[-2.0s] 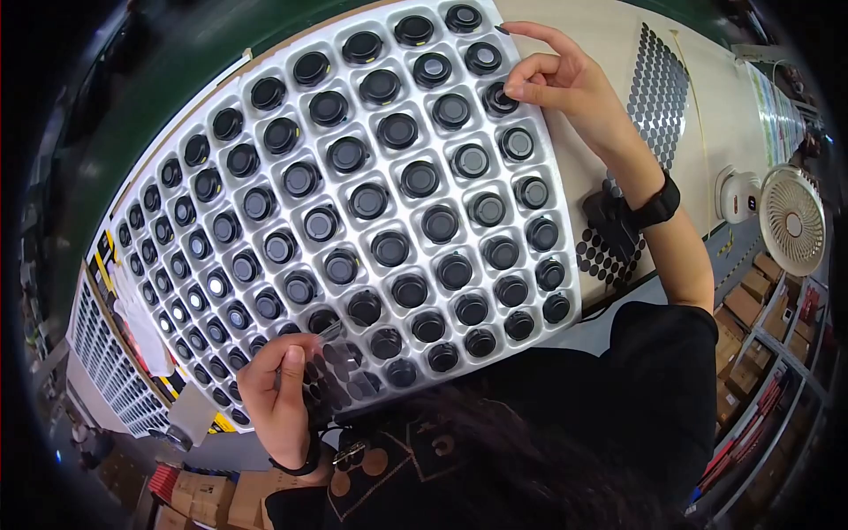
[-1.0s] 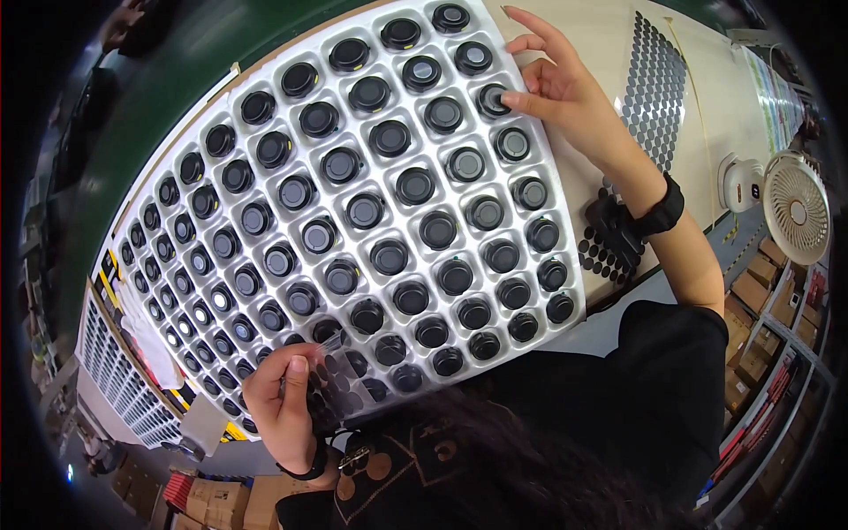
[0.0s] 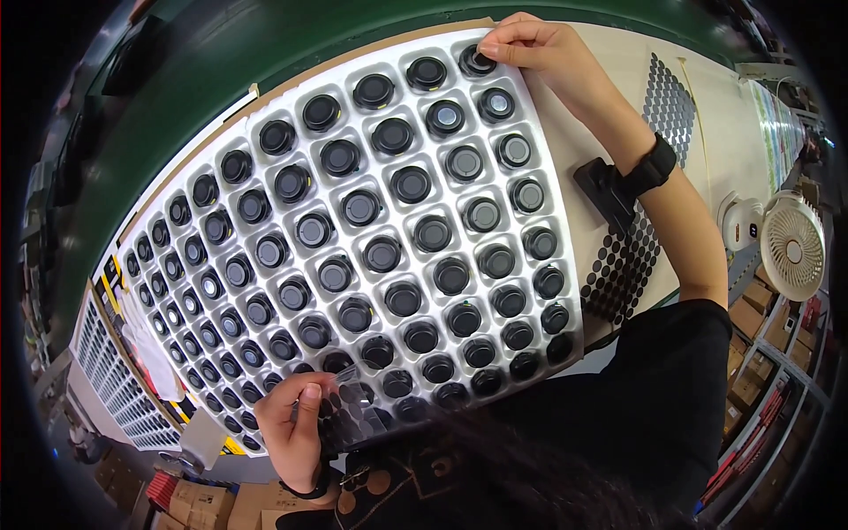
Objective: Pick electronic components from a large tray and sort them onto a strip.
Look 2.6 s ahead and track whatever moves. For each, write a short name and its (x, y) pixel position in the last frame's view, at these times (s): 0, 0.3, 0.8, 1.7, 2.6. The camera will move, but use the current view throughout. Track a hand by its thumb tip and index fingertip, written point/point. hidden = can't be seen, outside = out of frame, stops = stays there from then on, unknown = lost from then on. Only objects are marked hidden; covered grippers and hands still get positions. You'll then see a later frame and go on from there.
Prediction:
clear plastic strip of black round stickers: (353, 410) (354, 411) (351, 410) (396, 423) (379, 424)
right hand: (488, 52)/(480, 50) (483, 52)/(477, 50) (495, 31)/(488, 9) (420, 405)/(399, 395) (412, 431)/(395, 430)

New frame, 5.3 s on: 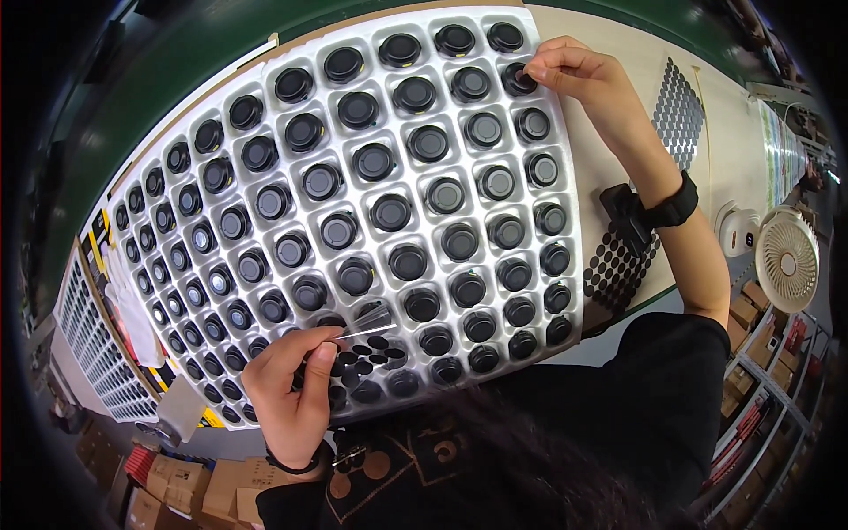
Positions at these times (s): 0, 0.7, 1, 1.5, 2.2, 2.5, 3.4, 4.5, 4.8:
clear plastic strip of black round stickers: (367, 352) (372, 349) (353, 393) (288, 434) (236, 450) (214, 447) (235, 434) (249, 428) (247, 430)
left hand: (327, 341)/(332, 330) (331, 347)/(329, 339) (316, 385)/(310, 375) (267, 440)/(226, 424) (202, 434)/(196, 426) (181, 429)/(181, 420) (191, 409)/(198, 401) (206, 409)/(217, 402) (206, 414)/(219, 405)
right hand: (535, 71)/(527, 75) (506, 69)/(513, 15) (413, 186)/(402, 102) (315, 420)/(292, 407) (228, 433)/(209, 438) (211, 431)/(191, 442) (204, 302)/(149, 247) (234, 272)/(192, 249) (255, 290)/(251, 285)

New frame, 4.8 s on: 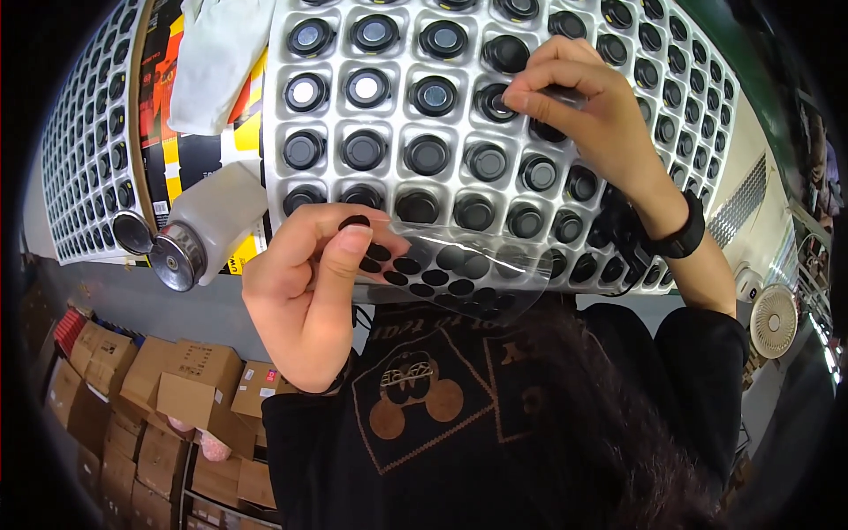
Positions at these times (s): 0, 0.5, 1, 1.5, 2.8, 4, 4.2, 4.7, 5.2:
clear plastic strip of black round stickers: (450, 269) (447, 271) (443, 272) (445, 270) (429, 305) (440, 292) (437, 328) (400, 350) (418, 304)
left hand: (352, 222)/(375, 216) (356, 227)/(372, 217) (354, 225)/(371, 219) (366, 218)/(382, 214) (354, 277)/(351, 262) (390, 258)/(386, 250) (428, 272)/(418, 259) (352, 269)/(406, 265) (349, 235)/(382, 251)
right hand: (518, 99)/(516, 91) (516, 108)/(515, 97) (513, 108)/(512, 99) (512, 100)/(501, 32) (518, 258)/(510, 252) (457, 284)/(437, 348) (440, 288)/(405, 352) (401, 314)/(320, 428) (463, 84)/outside

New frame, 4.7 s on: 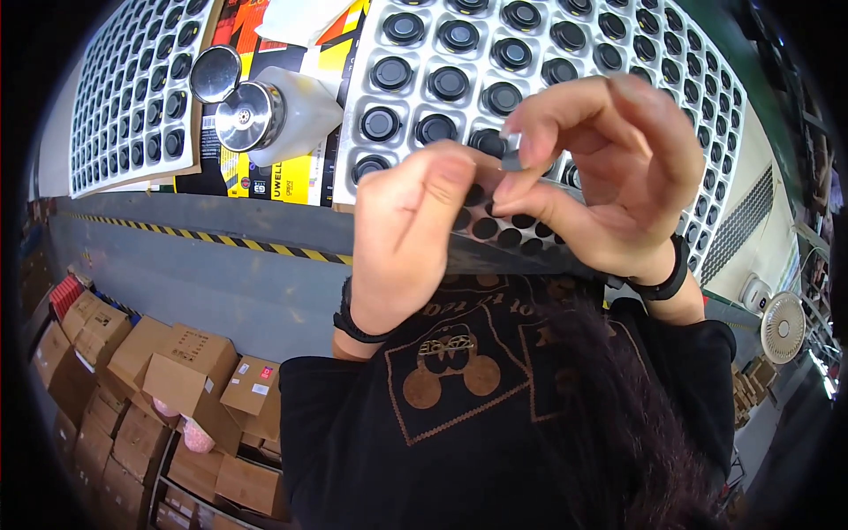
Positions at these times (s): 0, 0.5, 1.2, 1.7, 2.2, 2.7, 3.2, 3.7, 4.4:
clear plastic strip of black round stickers: (504, 219) (480, 239) (490, 234) (493, 234) (495, 234) (497, 234) (495, 233) (498, 237) (493, 230)
left hand: (456, 143)/(496, 164) (420, 159)/(445, 188) (427, 164)/(448, 186) (429, 163)/(450, 186) unknown
right hand: (496, 197)/(581, 46) (534, 51)/outside (526, 58)/outside (531, 62)/outside (534, 63)/outside (533, 65)/outside (534, 74)/outside (538, 59)/outside (548, 22)/outside

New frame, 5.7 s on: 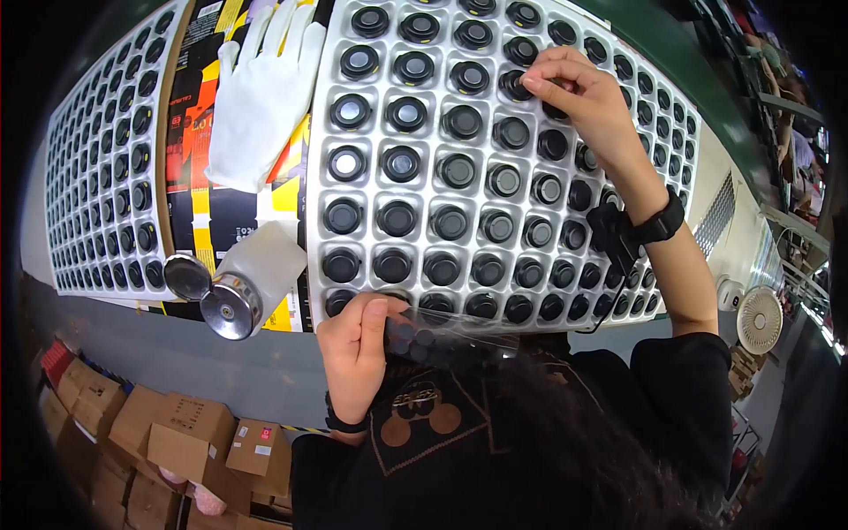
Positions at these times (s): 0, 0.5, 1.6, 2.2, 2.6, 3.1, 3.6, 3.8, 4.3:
clear plastic strip of black round stickers: (448, 341) (449, 341) (445, 337) (475, 314) (485, 323) (475, 317) (472, 324) (478, 312) (450, 325)
left hand: (377, 296)/(399, 307) (377, 298)/(398, 306) (337, 292)/(376, 297) (430, 311)/(425, 299) (436, 314)/(441, 302) (422, 309)/(428, 304) (424, 308)/(429, 303) (419, 305)/(424, 299) (400, 302)/(410, 300)
right hand: (530, 87)/(525, 81) (531, 85)/(528, 79) (527, 303)/(495, 213) (490, 312)/(482, 291) (506, 309)/(514, 301) (487, 311)/(489, 291) (504, 314)/(501, 319) (494, 309)/(492, 314) (465, 335)/(470, 332)

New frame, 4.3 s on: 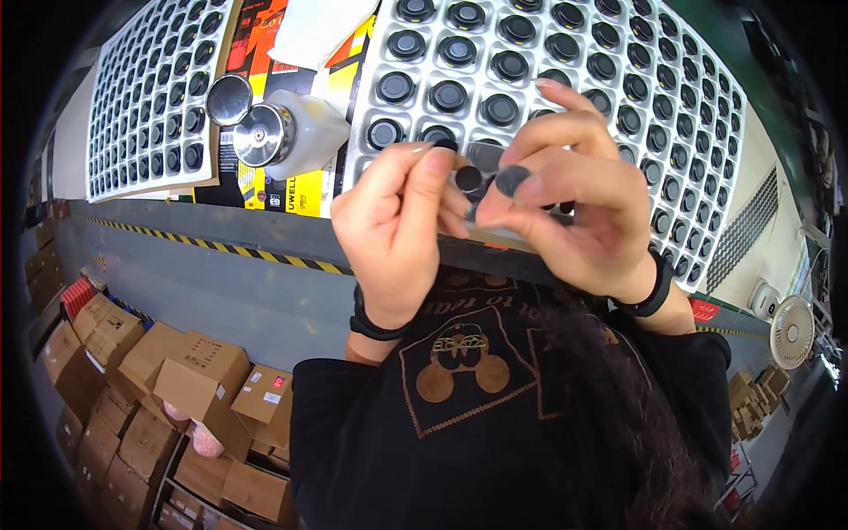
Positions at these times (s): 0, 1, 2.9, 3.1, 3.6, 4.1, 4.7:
clear plastic strip of black round stickers: (490, 192) (488, 210) hidden (481, 210) (468, 203) (447, 189) (431, 170)
left hand: (439, 154)/(450, 160) (412, 192)/(418, 198) unknown
right hand: (507, 182)/(515, 144) (486, 12)/outside (477, 59)/(476, 52) (476, 60)/(473, 48) (483, 157)/(462, 105) (487, 188)/(481, 161) (474, 178)/(479, 152)

